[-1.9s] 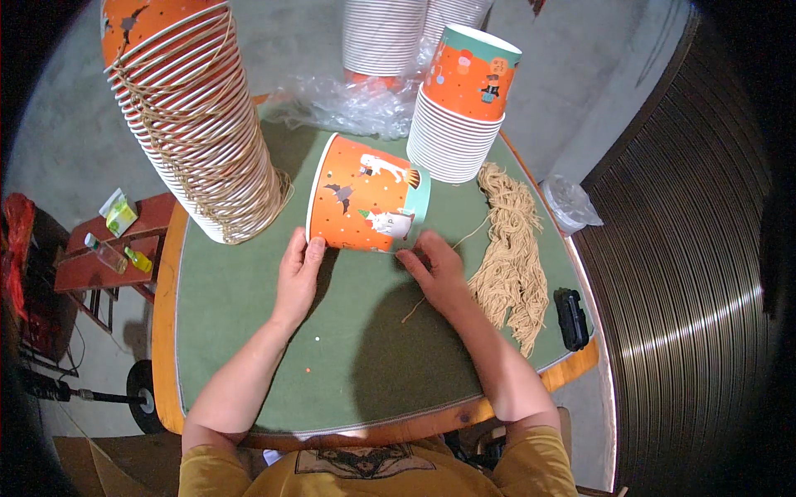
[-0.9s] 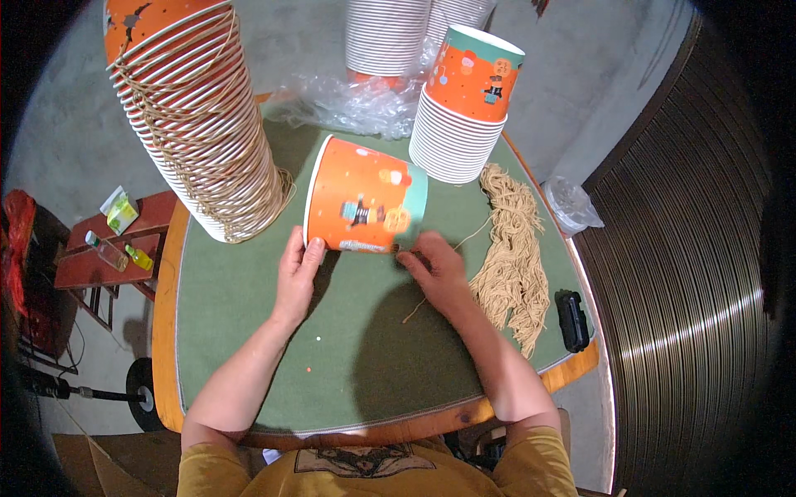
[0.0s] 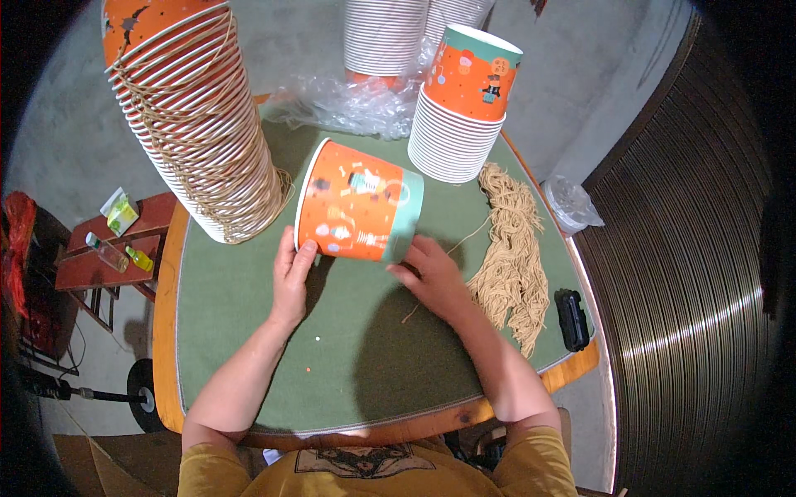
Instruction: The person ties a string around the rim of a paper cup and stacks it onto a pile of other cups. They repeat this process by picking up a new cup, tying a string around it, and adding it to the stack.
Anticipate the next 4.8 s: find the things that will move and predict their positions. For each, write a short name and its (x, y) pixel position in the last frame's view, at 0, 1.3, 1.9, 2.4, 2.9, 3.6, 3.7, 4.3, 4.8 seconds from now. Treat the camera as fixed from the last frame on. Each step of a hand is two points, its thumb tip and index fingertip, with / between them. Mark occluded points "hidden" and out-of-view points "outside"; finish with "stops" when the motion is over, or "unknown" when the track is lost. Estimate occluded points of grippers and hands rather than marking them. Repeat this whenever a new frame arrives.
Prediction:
orange Halloween paper cup: (358, 204) (353, 189) (347, 165) (364, 180) (354, 181) (365, 148) (372, 152) (359, 160) (407, 172)
left hand: (311, 239)/(318, 232) (286, 214)/(296, 214) (266, 148)/(284, 143) (296, 165)/(313, 165) (292, 164)/(314, 163) (352, 205)/(307, 163) (367, 230)/(320, 182) (310, 218)/(276, 167) (348, 228)/(341, 173)
right hand: (390, 271)/(402, 254) (384, 269)/(399, 255) (401, 165)/(434, 122) (390, 176)/(409, 153) (379, 192)/(405, 138) (428, 161)/(434, 121) (434, 154)/(443, 115) (425, 203)/(444, 105) (481, 161)/(453, 115)

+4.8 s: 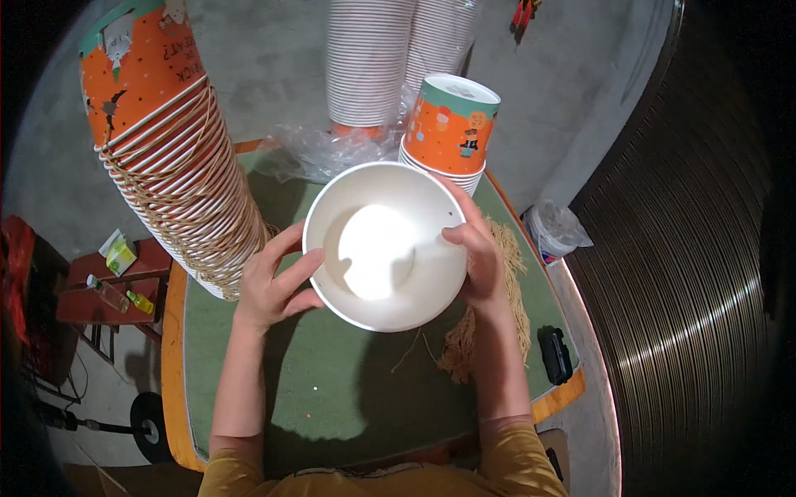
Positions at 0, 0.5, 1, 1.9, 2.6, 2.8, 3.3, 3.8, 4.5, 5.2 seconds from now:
orange Halloween paper cup: (384, 247) (376, 280) (354, 287) (322, 282) (298, 271) stops
piece of tan twine: (419, 333) (419, 333) (419, 333) (424, 316) (390, 333) (406, 324) (413, 318) (411, 315) stops
left hand: (333, 300)/(324, 254) (345, 296)/(324, 283) (319, 258)/(324, 268) (337, 287)/(322, 279) (298, 273)/(313, 265) (306, 279)/(313, 276) (318, 282)/(310, 284) (314, 288)/(303, 283) (314, 285)/(311, 257) (313, 286)/(312, 257)
right hand: (452, 232)/(428, 180) (439, 214)/(405, 201) (360, 268)/(370, 213) (407, 363)/(401, 356) (319, 303)/(327, 297) (332, 289)/(341, 282) (326, 293)/(335, 284) (327, 288)/(334, 286) (336, 278)/(346, 270) (335, 276)/(345, 267)

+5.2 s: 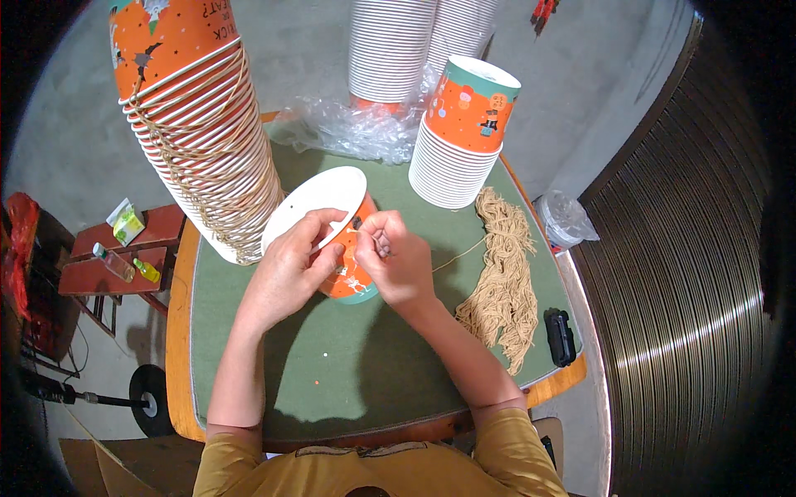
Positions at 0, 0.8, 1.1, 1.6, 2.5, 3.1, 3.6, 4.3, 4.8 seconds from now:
orange Halloween paper cup: (327, 232) (290, 241) (289, 251) (291, 251) (297, 255) (299, 247) stops
piece of tan twine: (439, 267) (429, 273) (428, 273) (429, 272) (440, 269) (356, 259) (362, 241) (365, 224) (361, 225)
left hand: (335, 247)/(336, 219) (337, 251)/(336, 255) (340, 252)/(337, 254) (341, 253)/(336, 254) (340, 240)/(339, 246) (340, 222)/(341, 231) (360, 245)/(362, 250) (359, 242)/(354, 254) (351, 236)/(352, 241)
right hand: (356, 239)/(367, 231) (348, 255)/(359, 244) (350, 254)/(357, 247) (356, 250)/(357, 248) (356, 248)/(362, 272) (369, 258)/(382, 271) (372, 238)/(364, 253) (363, 236)/(366, 237) (358, 241)/(360, 249)

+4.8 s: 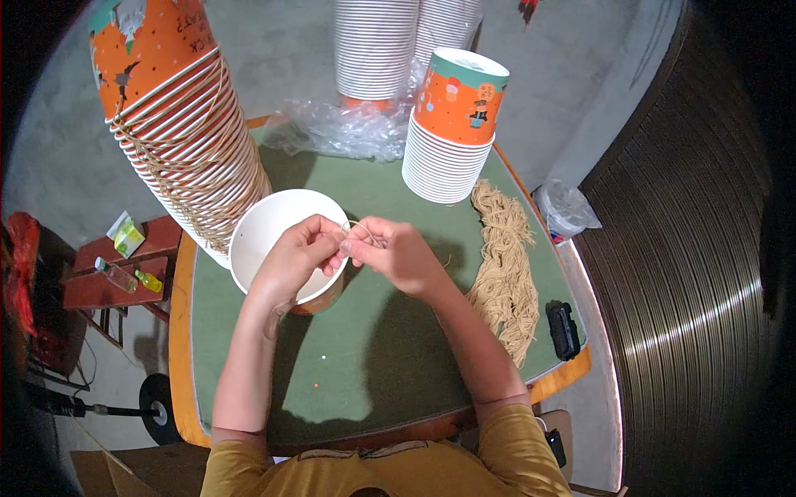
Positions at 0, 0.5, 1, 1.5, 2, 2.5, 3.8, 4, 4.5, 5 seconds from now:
orange Halloween paper cup: (291, 250) (291, 251) (289, 251) (290, 253) (333, 295) (338, 312) (347, 301) stops
piece of tan twine: (351, 226) (362, 232) (355, 241) (354, 246) (417, 283) (423, 315) (404, 327) (407, 339) (405, 335) (447, 342)
left hand: (341, 237)/(343, 243) (347, 243)/(345, 242) (337, 242)/(330, 238) (342, 253)/(331, 250) (388, 328)/(390, 321) (379, 337)/(375, 342) (389, 320)/(382, 330) (390, 321)/(383, 329) (390, 323)/(385, 326) (389, 334)/(385, 333)
right hand: (348, 243)/(352, 250) (353, 237)/(351, 247) (354, 245)/(356, 237) (352, 252)/(353, 246) (399, 323)/(404, 313) (394, 351)/(406, 348) (447, 327)/(454, 314) (410, 361)/(419, 348) (402, 357)/(408, 349) (401, 358)/(408, 350)

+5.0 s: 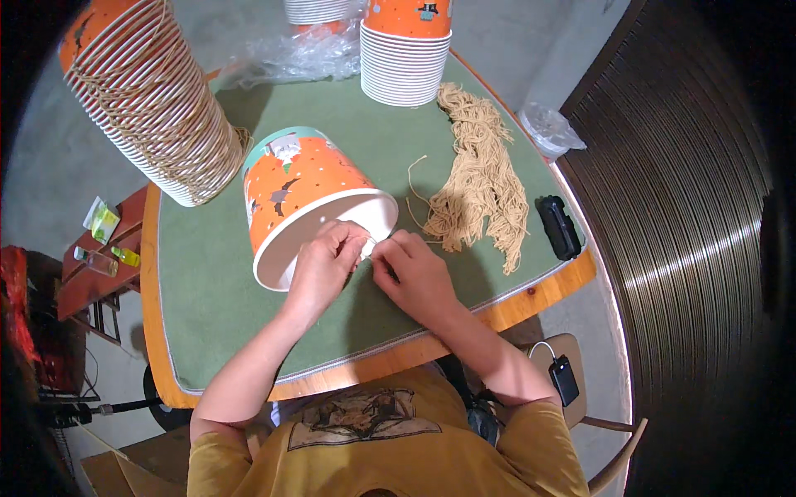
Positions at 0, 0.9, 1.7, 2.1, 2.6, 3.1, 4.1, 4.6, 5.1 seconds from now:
left hand: (360, 241)/(357, 241) (362, 257)/(358, 251) (361, 247)/(356, 249) (362, 246)/(358, 248) (356, 245)/(357, 241) (348, 256)/(357, 224) (346, 243)/(339, 247) (343, 245)/(339, 241) (336, 256)/(338, 244)
right hand: (377, 267)/(383, 256) (375, 261)/(380, 248) (371, 266)/(375, 249) (365, 264)/(377, 249) (365, 256)/(371, 247) (362, 254)/(370, 249) (358, 256)/(366, 250) stops

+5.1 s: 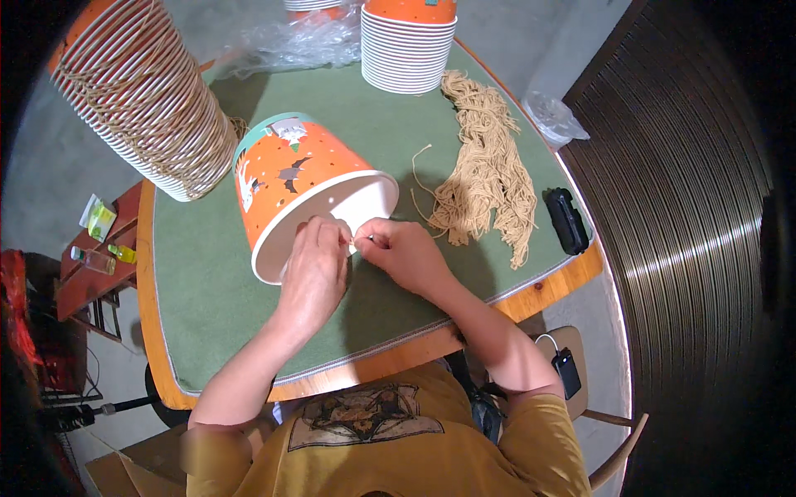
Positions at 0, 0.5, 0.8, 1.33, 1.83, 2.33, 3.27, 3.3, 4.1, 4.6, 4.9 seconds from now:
orange Halloween paper cup: (307, 195) (306, 195) (306, 195) (302, 197) (300, 198) (299, 197) (302, 198) (303, 198) (295, 192) (270, 141) (277, 132)
piece of tan twine: (435, 237) (359, 241) (357, 242) (354, 246) (358, 250) (359, 255) (417, 242) (417, 242) (357, 244) (326, 181) (306, 165)
left hand: (337, 250)/(340, 237) (344, 251)/(342, 239) (341, 251)/(337, 241) (340, 249)/(334, 241) (337, 248)/(335, 239) (338, 246)/(334, 236) (339, 251)/(335, 231) (339, 250)/(335, 230) (335, 259)/(329, 218) (294, 217)/(290, 209) (300, 190)/(285, 181)
right hand: (360, 245)/(362, 242) (360, 244)/(360, 243) (360, 244)/(361, 241) (363, 246)/(371, 242) (366, 256)/(376, 247) (367, 263)/(377, 256) (367, 270)/(378, 262) (367, 269)/(378, 262) (362, 256)/(371, 250) (341, 182)/(347, 169) (324, 158)/(325, 151)

